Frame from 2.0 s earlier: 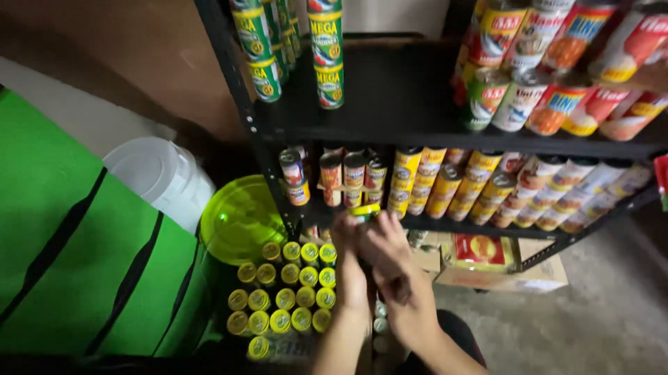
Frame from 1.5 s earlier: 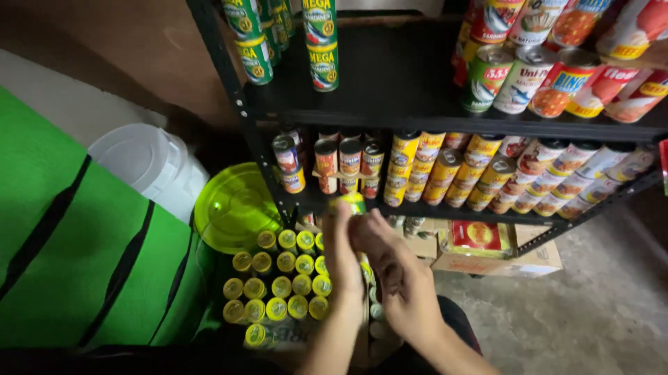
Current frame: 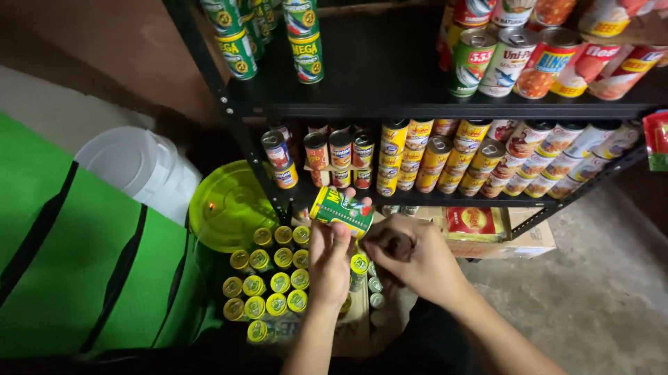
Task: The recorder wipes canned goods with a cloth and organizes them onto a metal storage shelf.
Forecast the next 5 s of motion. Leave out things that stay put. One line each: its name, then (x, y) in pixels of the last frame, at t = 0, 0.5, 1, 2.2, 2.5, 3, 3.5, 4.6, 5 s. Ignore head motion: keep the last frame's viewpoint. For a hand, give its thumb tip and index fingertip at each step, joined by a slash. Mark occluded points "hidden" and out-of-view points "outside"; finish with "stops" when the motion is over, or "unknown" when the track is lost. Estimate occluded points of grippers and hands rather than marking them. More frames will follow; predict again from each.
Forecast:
brown cloth: (392, 244) (417, 244) (394, 239) (408, 235) (423, 238) (427, 151) (398, 73) (277, 75) (261, 83)
green Mega sardine can: (342, 211) (357, 214) (364, 218) (363, 217) (360, 198) (397, 115) (393, 52) (394, 68) (394, 68)
stack of three green Mega sardine cans: (304, 33) (304, 33) (304, 33) (304, 33) (304, 33) (304, 33) (304, 33) (234, 13) (216, 18)
left hand: (349, 219)/(334, 190) (358, 236)/(360, 189) (356, 233)/(369, 197) (365, 237)/(364, 194) (363, 216)/(346, 180) (382, 122)/(377, 101) (301, 79)/(275, 49) (259, 103)/(245, 93) (256, 111)/(246, 95)
right hand: (371, 254)/(374, 243) (410, 258)/(402, 223) (376, 250)/(374, 234) (403, 255)/(391, 222) (420, 224)/(414, 225) (381, 156)/(406, 125) (377, 77)/(401, 72) (255, 94)/(271, 90) (249, 105)/(268, 98)

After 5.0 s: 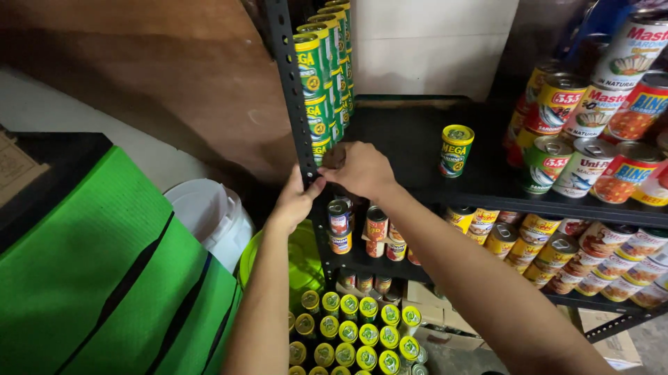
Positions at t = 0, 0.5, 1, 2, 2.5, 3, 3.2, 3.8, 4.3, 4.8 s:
brown cloth: (334, 157) (333, 157) (333, 159) outside outside (422, 348) (433, 352) (464, 312) (457, 324) (433, 343)
stack of three green Mega sardine cans: (315, 112) (316, 111) (314, 112) hidden hidden hidden (341, 133) stops
green Mega sardine can: hidden hidden hidden outside outside (396, 322) (411, 316) (441, 335) (430, 326) (407, 330)
left hand: (324, 179)/(316, 165) (323, 181)/(313, 161) (323, 183)/(312, 162) outside outside (396, 344)/(400, 334) (401, 322)/(421, 317) (422, 320)/(432, 303) (408, 317)/(413, 295) (397, 328)/(411, 316)
right hand: (322, 176)/(337, 170) (316, 173)/(336, 167) (317, 174)/(334, 169) (407, 357)/(415, 367) (430, 366)/outside (426, 371)/(414, 329) outside/(417, 339) (448, 328)/(450, 289) (443, 332)/(443, 297) (440, 363)/(425, 321)

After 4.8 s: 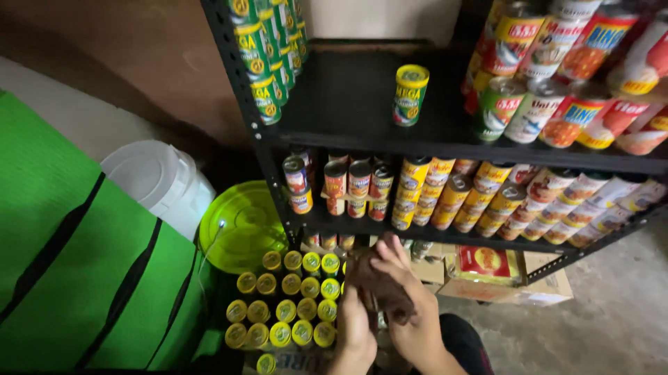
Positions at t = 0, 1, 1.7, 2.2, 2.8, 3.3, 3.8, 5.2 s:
brown cloth: (378, 283) (383, 266) (365, 278) (355, 289) (370, 285) (389, 309) (377, 308) (408, 290)
green Mega sardine can: (361, 276) (361, 249) (356, 255) (337, 243) (357, 268) (377, 274) (348, 273) (355, 276)
left hand: (353, 276)/(368, 264) (340, 250)/(360, 233) (348, 268)/(349, 244) (331, 250)/(336, 231) (340, 278)/(351, 261) (362, 284)/(358, 267) (347, 282)/(350, 259) (349, 283)/(354, 272)
right hand: (382, 300)/(373, 265) (377, 281)/(373, 241) (380, 297)/(365, 280) (359, 291)/(354, 272) (378, 301)/(370, 289) (397, 305)/(397, 286) (366, 319)/(369, 274) (392, 306)/(390, 284)

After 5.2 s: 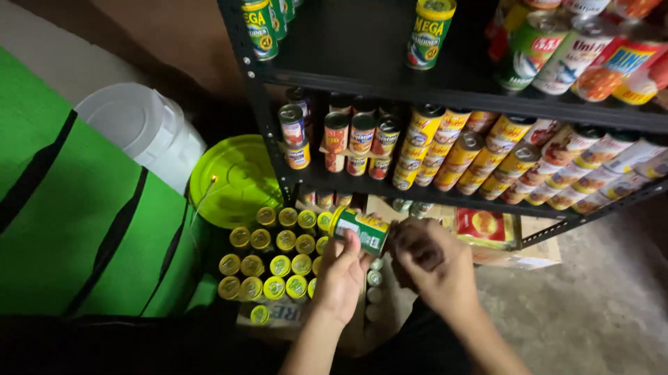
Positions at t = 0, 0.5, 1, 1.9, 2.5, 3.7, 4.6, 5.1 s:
brown cloth: (414, 245) (407, 264) (389, 246) (399, 223) (438, 233) (455, 24) outside outside
green Mega sardine can: (429, 33) (429, 33) (429, 33) (429, 33) (429, 33) (425, 27) outside outside
green Mega sardine can: (359, 230) (363, 228) (375, 226) (364, 222) (355, 194) outside outside outside
left hand: (353, 237)/(358, 227) (369, 241)/(352, 203) (377, 243)/(384, 198) (364, 231)/(376, 204) (383, 206)/(338, 182) (422, 42)/outside (357, 52)/(356, 35) (359, 54)/(360, 39)
right hand: (397, 260)/(397, 238) (391, 272)/(391, 264) (385, 258)/(382, 231) (385, 242)/(391, 209) (411, 240)/(429, 219) (425, 12)/outside (329, 2)/outside outside

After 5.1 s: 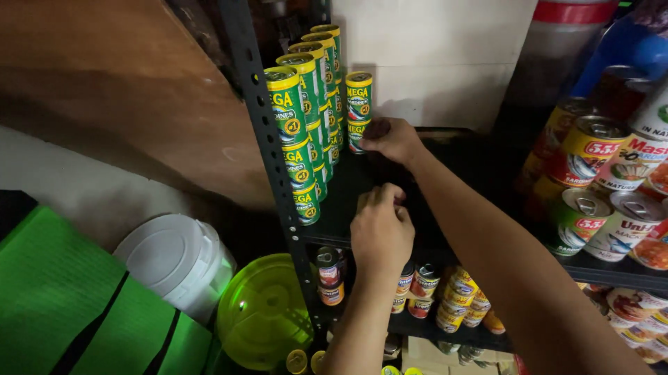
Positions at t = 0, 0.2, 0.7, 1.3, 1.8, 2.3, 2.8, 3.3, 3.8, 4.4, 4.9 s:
brown cloth: (378, 133) (379, 134) (383, 136) (478, 269) outside outside outside outside outside outside outside
green Mega sardine can: (359, 136) (359, 138) (361, 137) (366, 166) hidden hidden hidden hidden hidden hidden hidden
green Mega sardine can: (359, 97) (359, 98) (361, 97) (364, 126) hidden hidden hidden hidden hidden hidden hidden
left hand: (399, 211)/(400, 198) (402, 212)/(403, 200) (406, 214)/(407, 204) (405, 228)/(419, 223) outside outside outside outside outside outside outside
right hand: (353, 146)/(368, 130) (353, 146)/(367, 132) (358, 148)/(375, 133) (500, 218)/(478, 222) outside outside outside outside outside outside outside

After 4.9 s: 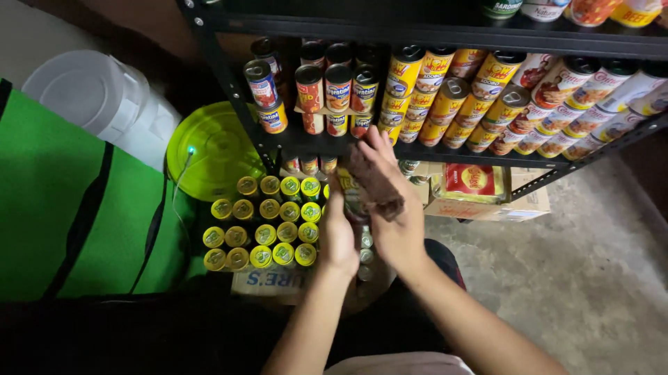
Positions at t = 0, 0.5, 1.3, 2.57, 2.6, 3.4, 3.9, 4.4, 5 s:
brown cloth: (376, 182) (368, 189) (359, 194) (339, 222) (340, 224) (362, 187) (364, 214) (388, 201) (419, 204)
green Mega sardine can: (353, 194) (343, 194) (337, 163) (322, 174) (320, 176) (341, 196) (322, 185) (329, 180) (346, 191)
left hand: (327, 179)/(350, 168) (326, 173)/(352, 158) (318, 174)/(352, 166) (292, 171)/(300, 160) (298, 171)/(303, 160) (323, 167)/(332, 161) (310, 176)/(330, 173) (329, 180)/(335, 166) (365, 200)/(345, 160)
right hand: (355, 192)/(358, 148) (355, 192)/(352, 148) (351, 211)/(337, 171) (340, 229)/(324, 207) (343, 228)/(326, 207) (351, 189)/(345, 164) (353, 220)/(359, 196) (364, 209)/(370, 188) (392, 199)/(405, 173)

